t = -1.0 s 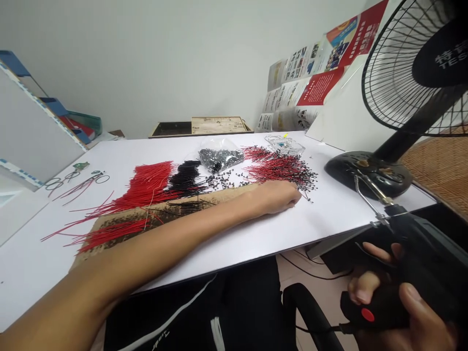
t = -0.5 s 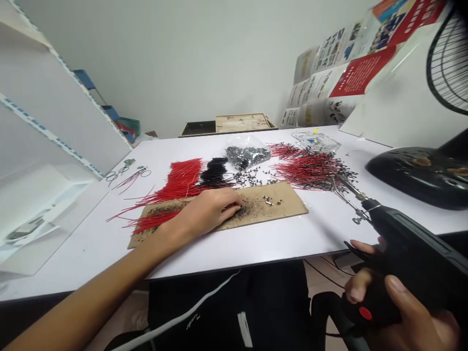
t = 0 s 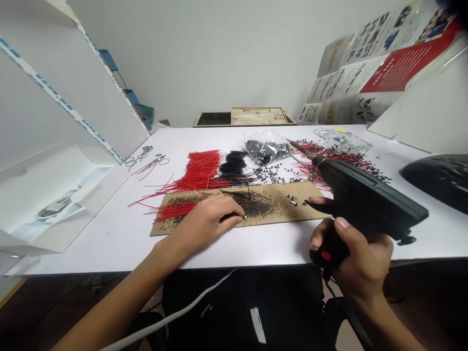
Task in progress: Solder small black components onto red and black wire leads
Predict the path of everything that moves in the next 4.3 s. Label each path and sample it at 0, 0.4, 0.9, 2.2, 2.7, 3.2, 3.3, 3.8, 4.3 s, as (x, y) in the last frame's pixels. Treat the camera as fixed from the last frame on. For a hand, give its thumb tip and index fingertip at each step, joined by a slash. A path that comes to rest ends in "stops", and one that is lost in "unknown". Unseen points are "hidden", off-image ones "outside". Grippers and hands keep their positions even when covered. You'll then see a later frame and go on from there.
right hand: (334, 216)/(323, 212) (335, 211)/(317, 210) stops

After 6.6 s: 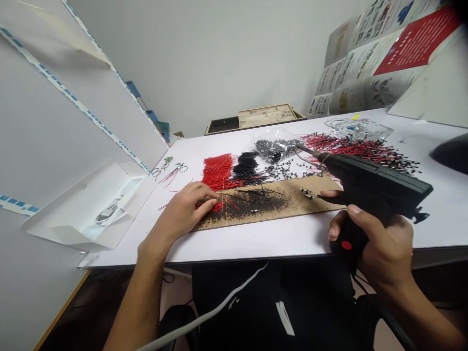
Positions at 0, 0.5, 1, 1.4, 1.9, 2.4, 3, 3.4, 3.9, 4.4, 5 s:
black soldering gun: (371, 188) (373, 187) (372, 188) (323, 224) (293, 228) (293, 227) (289, 227) (288, 221) (288, 223) (282, 218) (282, 217)
left hand: (217, 199)/(218, 202) (250, 191)/(253, 193) (239, 183)/(238, 189) (203, 185)/(210, 183) (203, 189)/(207, 191) (209, 195)/(211, 199) (207, 193)/(209, 195) stops
right hand: (347, 202)/(330, 198) (346, 200)/(327, 196) (346, 201)/(328, 197) (308, 237)/(295, 231) (280, 244)/(277, 243) (281, 243)/(277, 242) (277, 243)/(273, 243) (275, 240)/(274, 238) (274, 243)/(276, 240) (270, 240)/(273, 235) (271, 239)/(274, 232)

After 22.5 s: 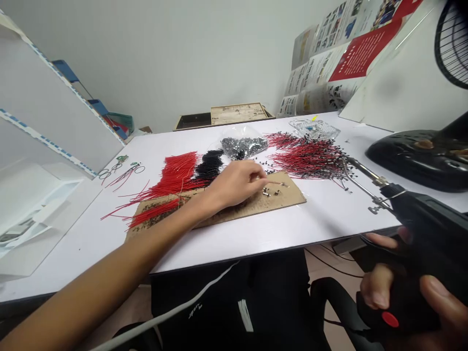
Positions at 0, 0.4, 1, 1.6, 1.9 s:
black soldering gun: hidden hidden (391, 248) (357, 249) (319, 241)
left hand: (266, 179)/(266, 184) (295, 173)/(296, 177) (245, 197)/(250, 200) (216, 208)/(225, 208) (202, 215)/(213, 215)

